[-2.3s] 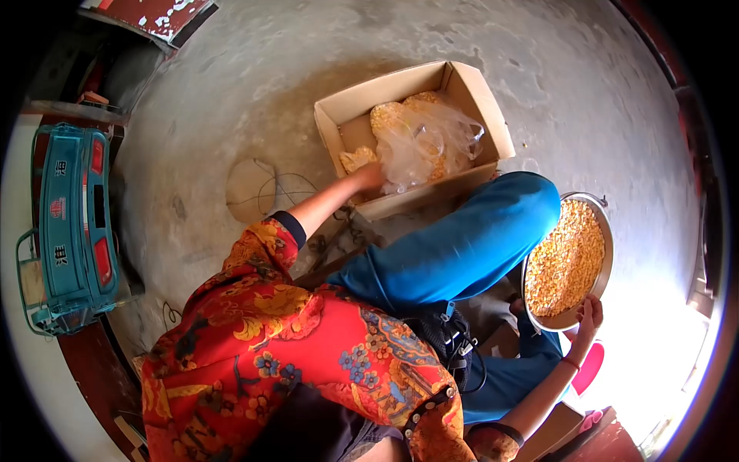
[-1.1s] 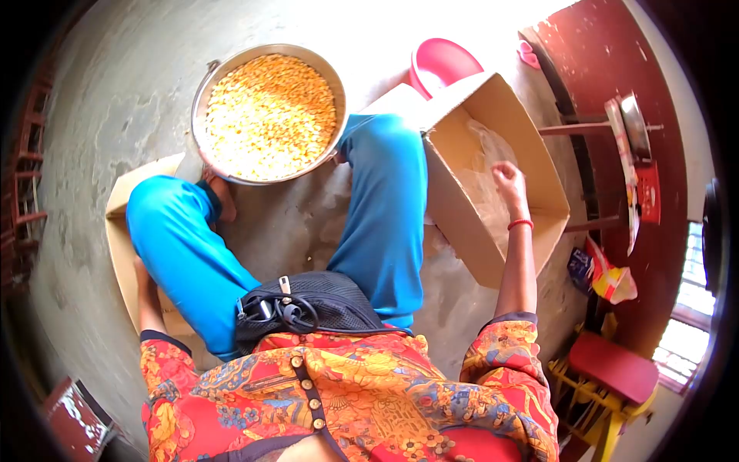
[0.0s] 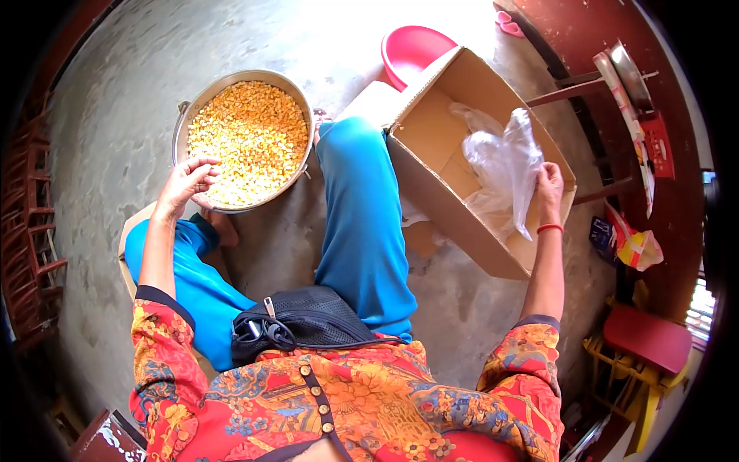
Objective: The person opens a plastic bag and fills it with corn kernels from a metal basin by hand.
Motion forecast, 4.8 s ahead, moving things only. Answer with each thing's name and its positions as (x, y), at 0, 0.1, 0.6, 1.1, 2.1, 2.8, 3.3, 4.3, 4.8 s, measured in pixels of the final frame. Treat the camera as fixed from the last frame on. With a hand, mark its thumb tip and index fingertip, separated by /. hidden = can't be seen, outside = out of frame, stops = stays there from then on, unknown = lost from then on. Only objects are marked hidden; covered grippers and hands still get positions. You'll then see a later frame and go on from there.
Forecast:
clear plastic bag: (506, 165) (523, 148) (205, 82) (176, 113) (183, 109) (203, 113) (205, 110) (206, 117) (200, 131)
left hand: (209, 167)/(216, 162) (212, 163)/(219, 158) (163, 103)/(214, 109) (189, 132)/(190, 116) (133, 114)/(146, 105) (164, 120)/(171, 108) (176, 120)/(176, 108) (165, 116)/(174, 110) (183, 114)/(196, 115)
right hand: (539, 165)/(538, 165) (557, 156)/(555, 153) (233, 96)/(229, 91) (179, 108)/(196, 86) (262, 75)/(252, 71) (236, 67)/(229, 69) (214, 91)/(202, 88) (229, 149)/(225, 149) (210, 107)/(210, 81)

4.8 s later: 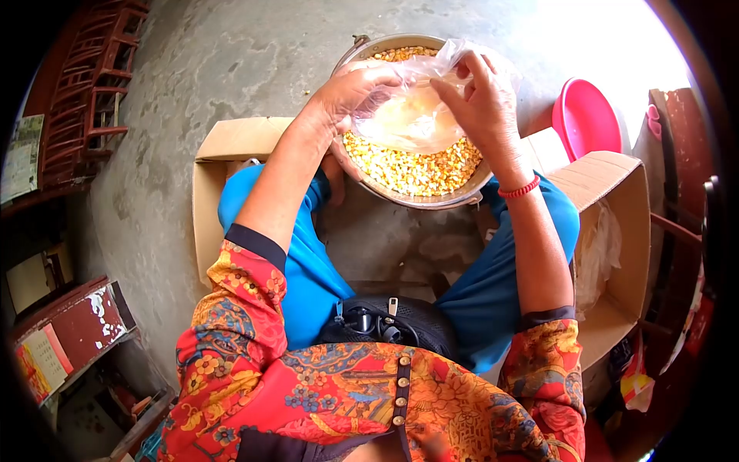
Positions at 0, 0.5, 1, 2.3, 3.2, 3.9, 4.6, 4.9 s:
clear plastic bag: (413, 106) (414, 93) (419, 79) (408, 98) (404, 95) (422, 87) (409, 95) (406, 96)
left hand: (402, 73)/(412, 81) (355, 36)/(388, 50) (341, 37)/(356, 30) (352, 41)/(364, 37) (370, 58)/(379, 73) (423, 92)/(403, 28) (395, 106)/(403, 76) (382, 97)/(391, 62)
right hand: (437, 86)/(451, 56) (481, 78)/(476, 63) (502, 62)/(480, 45) (408, 136)/(409, 136) (416, 167)/(417, 167) (435, 142)/(430, 126) (428, 77)/(421, 89) (411, 99)/(408, 75)

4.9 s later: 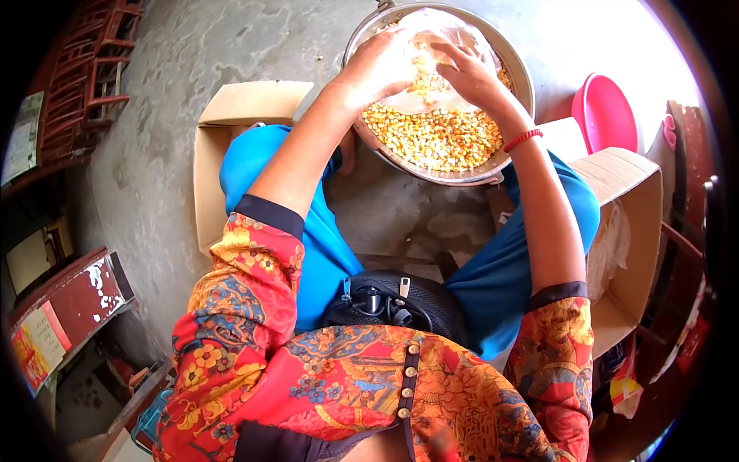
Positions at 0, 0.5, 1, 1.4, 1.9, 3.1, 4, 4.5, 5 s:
clear plastic bag: (434, 64) (430, 57) (434, 61) (440, 66) (431, 75) (443, 78) stops
left hand: (409, 61)/(420, 27) (403, 55)/(401, 36) (394, 65)/(402, 42) (402, 71)/(409, 40) (408, 92)/(419, 58) (401, 102)/(404, 61) (409, 110)/(409, 63) stops
right hand: (437, 68)/(435, 43) (474, 68)/(456, 40) (459, 63)/(457, 60) (464, 105)/(462, 99) (442, 92)/(430, 79) (450, 122)/(426, 91) (443, 127)/(446, 132) (435, 139)/(436, 128) (432, 149)/(430, 153)

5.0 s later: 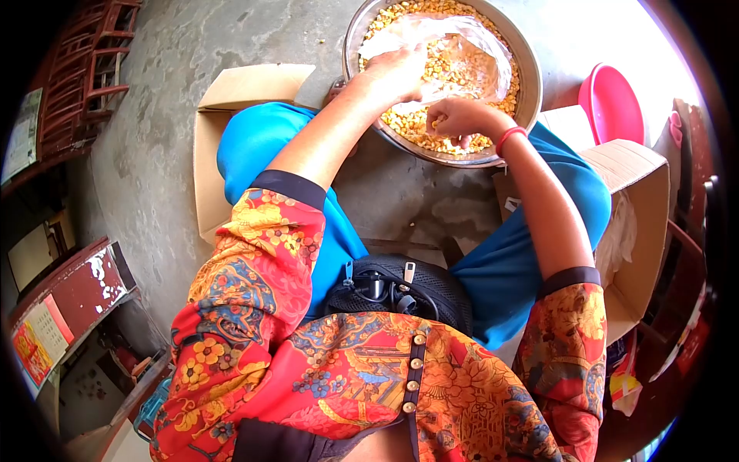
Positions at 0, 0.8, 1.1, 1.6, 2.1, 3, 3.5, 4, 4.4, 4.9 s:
left hand: (415, 89)/(418, 47) (408, 73)/(416, 56) (405, 82)/(424, 66) (403, 77)/(405, 71) (403, 77)/(407, 71) (405, 76)/(408, 69) (392, 75)/(406, 68) stops
right hand: (438, 131)/(436, 134) (428, 134)/(417, 119) (434, 138)/(433, 134) (445, 55)/(443, 55) (429, 137)/(434, 129) (454, 117)/(459, 117) (434, 119)/(440, 125) (435, 91)/(434, 99) (425, 140)/(422, 133) (430, 78)/(433, 85)

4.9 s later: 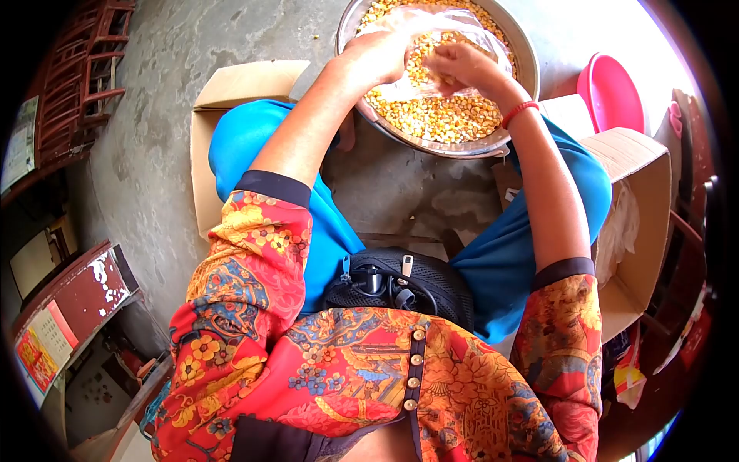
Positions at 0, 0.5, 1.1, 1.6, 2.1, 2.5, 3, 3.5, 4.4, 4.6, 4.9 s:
left hand: (390, 66)/(398, 58) (387, 66)/(403, 61) (393, 66)/(403, 57) (390, 65)/(404, 60) (392, 63)/(403, 59) (393, 63)/(402, 57) (397, 65)/(404, 58) (388, 62)/(409, 44) (400, 54)/(436, 20) (395, 57)/(429, 26) (395, 56)/(426, 27)
right hand: (424, 69)/(428, 75) (438, 120)/(447, 116) (434, 54)/(435, 57) (444, 112)/(450, 106) (441, 106)/(445, 113) (451, 81)/(454, 90) (419, 127)/(423, 122) (416, 48)/(417, 55) (431, 118)/(431, 122) (434, 46)/(430, 48) (453, 104)/(458, 110)

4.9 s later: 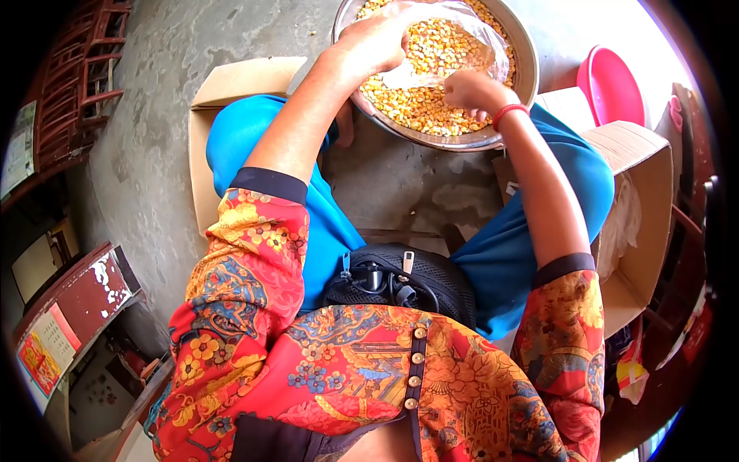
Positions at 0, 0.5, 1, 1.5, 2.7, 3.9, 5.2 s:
clear plastic bag: (445, 45) (445, 46) (435, 46) (447, 46) (428, 36) (433, 20) (444, 27)
left hand: (391, 49)/(422, 19) (388, 48)/(409, 32) (404, 57)/(441, 9) (391, 58)/(403, 49) (397, 41)/(397, 29) (385, 13)/outside (412, 54)/(424, 11)
right hand: (451, 97)/(456, 103) (425, 121)/(426, 122) (434, 30)/(432, 27) (412, 119)/(416, 113) (476, 93)/(462, 66) (475, 11)/outside (420, 101)/(420, 90)

